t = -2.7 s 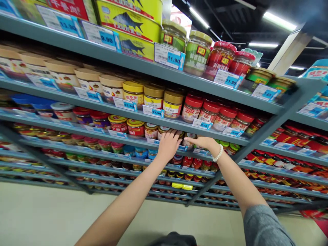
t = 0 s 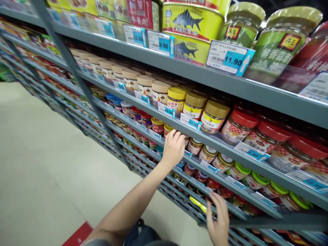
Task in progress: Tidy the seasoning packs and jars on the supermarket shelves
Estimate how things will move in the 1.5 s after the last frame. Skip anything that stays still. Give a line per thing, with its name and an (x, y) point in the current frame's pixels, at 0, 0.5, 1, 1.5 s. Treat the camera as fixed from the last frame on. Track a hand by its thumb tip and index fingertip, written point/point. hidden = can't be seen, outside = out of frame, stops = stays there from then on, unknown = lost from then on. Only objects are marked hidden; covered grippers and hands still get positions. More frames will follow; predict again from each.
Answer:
garlic jar with gold lid: (208, 154) (209, 153) (213, 157) (216, 157)
left hand: (184, 141)/(186, 138) (184, 140)/(184, 132) (167, 125)/(169, 126) (171, 130)/(171, 122)
right hand: (212, 204)/(211, 194) (189, 145)/(197, 141) (196, 147)/(200, 142) (195, 147)/(204, 144)

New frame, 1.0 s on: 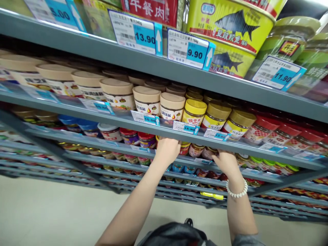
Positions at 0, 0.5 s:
left hand: (180, 140)/(179, 139) (186, 144)/(180, 134)

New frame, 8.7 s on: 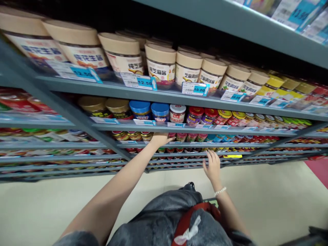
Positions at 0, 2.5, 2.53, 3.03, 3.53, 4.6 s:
left hand: (173, 138)/(169, 128) (206, 193)/(204, 194) (209, 189)/(206, 190) (246, 151)/(242, 146) (245, 148)/(242, 148) (245, 148)/(239, 147)
right hand: (206, 160)/(207, 152) (248, 148)/(248, 148) stops

